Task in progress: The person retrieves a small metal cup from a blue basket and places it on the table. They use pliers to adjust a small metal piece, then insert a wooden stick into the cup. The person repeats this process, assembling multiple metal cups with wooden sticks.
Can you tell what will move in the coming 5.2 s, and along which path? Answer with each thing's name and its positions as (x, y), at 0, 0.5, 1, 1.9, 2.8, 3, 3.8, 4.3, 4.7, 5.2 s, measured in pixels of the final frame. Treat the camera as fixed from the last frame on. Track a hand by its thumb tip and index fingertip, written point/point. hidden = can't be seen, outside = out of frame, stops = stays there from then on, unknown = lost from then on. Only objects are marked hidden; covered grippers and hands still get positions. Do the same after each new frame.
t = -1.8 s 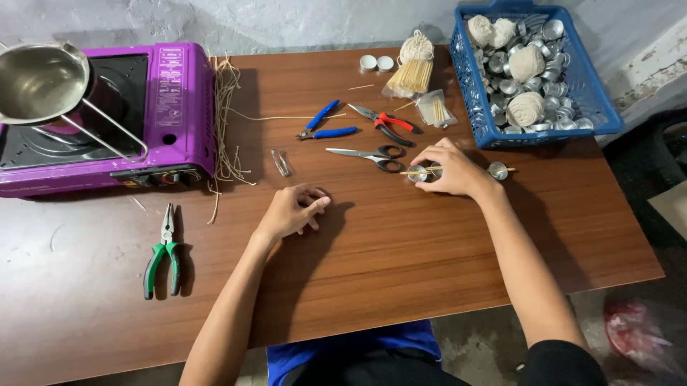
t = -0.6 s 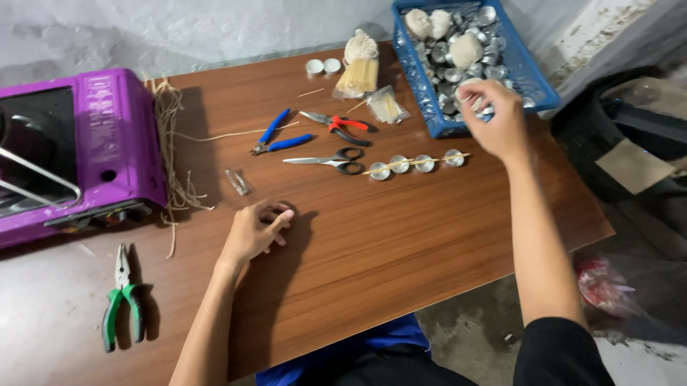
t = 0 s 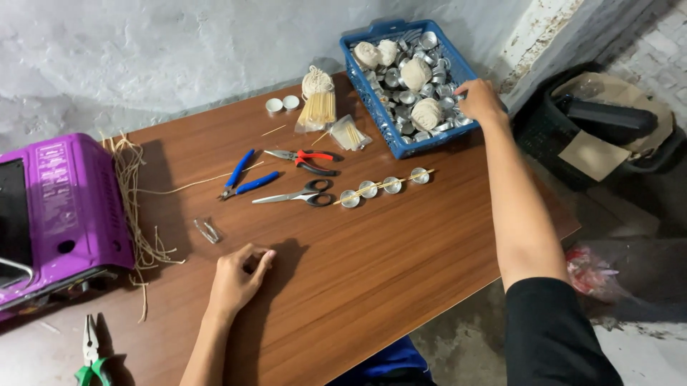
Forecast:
small metal tealight cup: hidden hidden hidden hidden (468, 107) (468, 103) (462, 104) (463, 102) (380, 163) (280, 257)
left hand: (271, 254)/(272, 257) (269, 251)/(270, 253) (270, 250)/(270, 254) (271, 250)/(271, 252) (404, 158)/(402, 157) (412, 155)/(410, 144) (403, 154)/(403, 150) (405, 165)/(405, 134) (277, 213)/(272, 206) (283, 289)/(266, 254)
right hand: (463, 101)/(453, 95) (466, 109)/(461, 110) (461, 112)/(453, 103) (449, 110)/(443, 98) (475, 109)/(464, 89) (473, 109)/(466, 87) (458, 112)/(462, 90) (455, 112)/(465, 91) (368, 184)/(371, 153) (288, 273)/(275, 227)

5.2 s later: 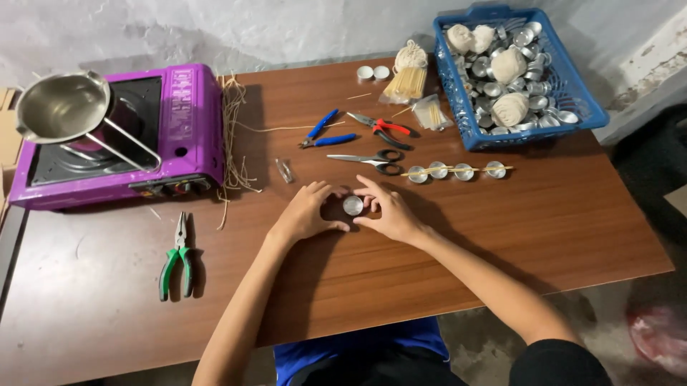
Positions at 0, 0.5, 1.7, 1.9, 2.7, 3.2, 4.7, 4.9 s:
small clear bag of metal pins: (284, 169) (284, 169) (290, 163) (289, 156) (306, 168) (301, 169) (287, 164) (287, 163)
blue-handled cutting pliers: (324, 132) (324, 132) (324, 132) (324, 132) (324, 132) (324, 132) (342, 167) (339, 178)
left hand: (349, 232)/(342, 197) (355, 222)/(345, 199) (287, 168)/(280, 169) (286, 162)/(281, 162) (306, 168)/(302, 164) (300, 166)/(295, 158) (289, 164)/(271, 155) (289, 164)/(270, 154)
right hand: (354, 221)/(356, 177) (360, 216)/(361, 183) (362, 207)/(357, 193) (352, 196)/(348, 182) (315, 167)/(315, 165) (319, 166)/(317, 165) (333, 172)/(333, 164) (331, 183)/(334, 175)

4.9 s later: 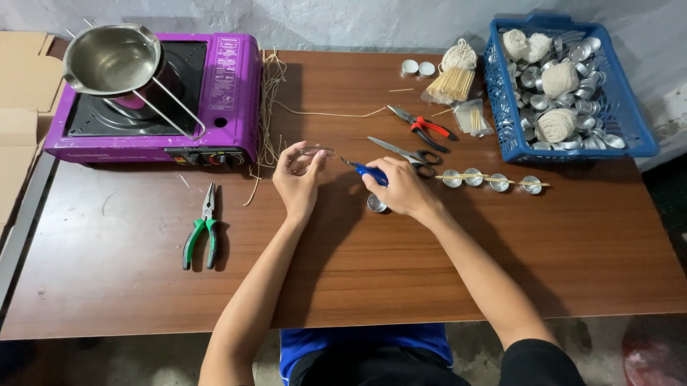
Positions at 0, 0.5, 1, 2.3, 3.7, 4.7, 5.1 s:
blue-handled cutting pliers: (367, 172) (363, 173) (361, 177) (383, 171) (397, 183) (351, 115) (337, 115)
left hand: (323, 152)/(304, 141) (326, 151)/(307, 140) (324, 151)/(306, 142) (322, 150)/(307, 143) (351, 179)/(357, 168) (331, 162)/(330, 160) (337, 165)/(334, 165)
right hand: (363, 175)/(365, 168) (360, 176)/(363, 173) (359, 180)/(364, 182) (382, 178)/(394, 176) (395, 196)/(400, 174) (350, 128)/(352, 103) (337, 135)/(336, 108)

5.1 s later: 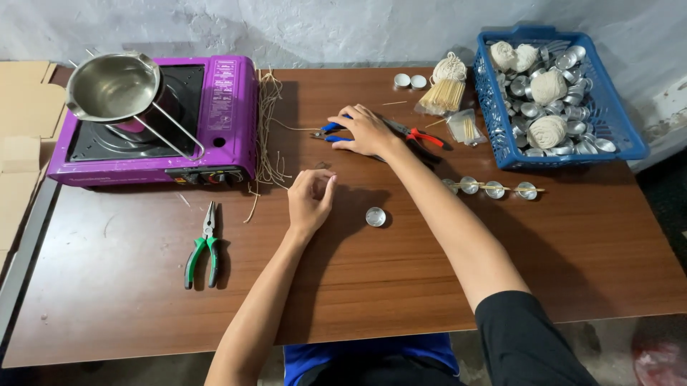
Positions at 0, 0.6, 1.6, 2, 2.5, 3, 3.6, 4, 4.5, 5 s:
blue-handled cutting pliers: (332, 132) (349, 103) stops
black-handled scissors: (404, 165) (406, 165) (413, 154) (398, 153) (372, 139) (372, 140) (375, 146) (383, 150) (391, 161) (388, 166)
left hand: (334, 177)/(332, 178) (341, 187)/(335, 185) (367, 139)/(367, 132) (365, 129)/(362, 128) (361, 131)/(359, 130) (359, 129)/(358, 128) (362, 131)/(360, 128) (360, 126)/(358, 124) (342, 147)/(341, 146) (342, 198)/(335, 193)
right hand: (334, 147)/(332, 122) (416, 171)/(415, 166) (426, 174)/(419, 160) (393, 175)/(395, 167) (372, 158)/(375, 159) (376, 156)/(374, 161) (369, 153)/(371, 161) (374, 160)/(378, 166) (396, 179)/(403, 174) (380, 119)/(375, 114)

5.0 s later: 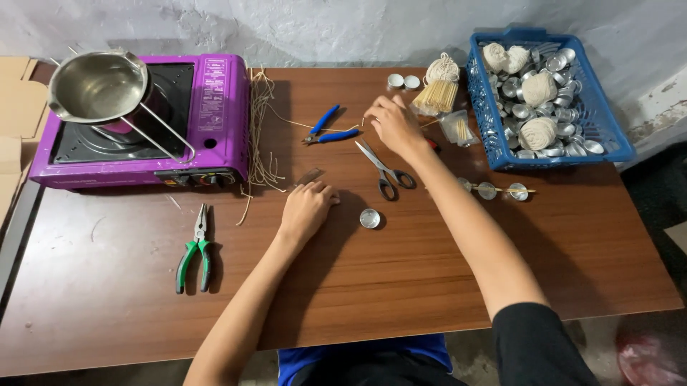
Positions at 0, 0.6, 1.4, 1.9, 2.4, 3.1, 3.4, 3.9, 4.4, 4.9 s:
short piece of wick: (363, 121) (363, 121) (392, 231) stops
small clear bag of toothpicks: (458, 129) (458, 129) (458, 129) (454, 128) (450, 134) stops
left hand: (337, 201)/(330, 197) (330, 200)/(321, 198) (325, 208)/(317, 202) stops
right hand: (375, 122)/(370, 117) (366, 120)/(374, 121) (424, 193)/(424, 198) (454, 136)/(467, 127) (458, 133)/(465, 125) (457, 128)/(452, 129) (457, 127)/(452, 125) (451, 129)/(449, 125) (456, 164)/(456, 162) (457, 163)/(455, 169)

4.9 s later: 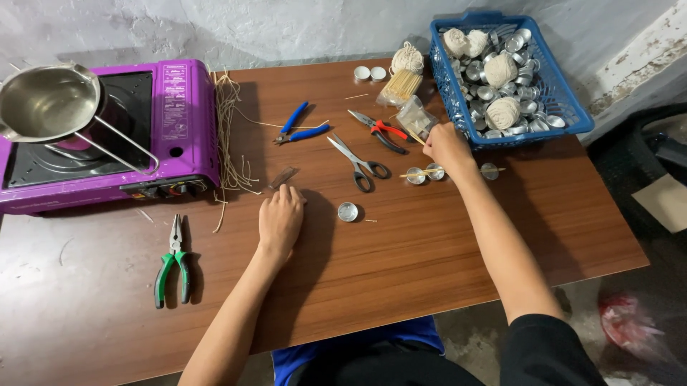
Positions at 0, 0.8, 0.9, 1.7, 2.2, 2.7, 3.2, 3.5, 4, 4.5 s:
wooden toothpicks: (420, 139) (425, 142) (427, 142) (431, 141) (347, 198) (345, 204) (343, 199) (366, 173) (360, 180) (358, 181)
left hand: (305, 204)/(291, 201) (305, 204)/(291, 201) (305, 203)/(291, 201) (304, 202)/(290, 200) (350, 206)/(346, 194) (343, 201)/(340, 195) (343, 201)/(339, 193) (299, 195)/(296, 188) (314, 199)/(304, 197) (317, 199)/(307, 190)
right hand: (429, 149)/(427, 154) (432, 151)/(437, 151) (434, 151)/(441, 148) (441, 158)/(441, 151) (360, 213)/(360, 210) (356, 222)/(352, 210) (346, 207)/(341, 200) (368, 185)/(367, 177) (363, 190)/(360, 181) (364, 191)/(359, 183)

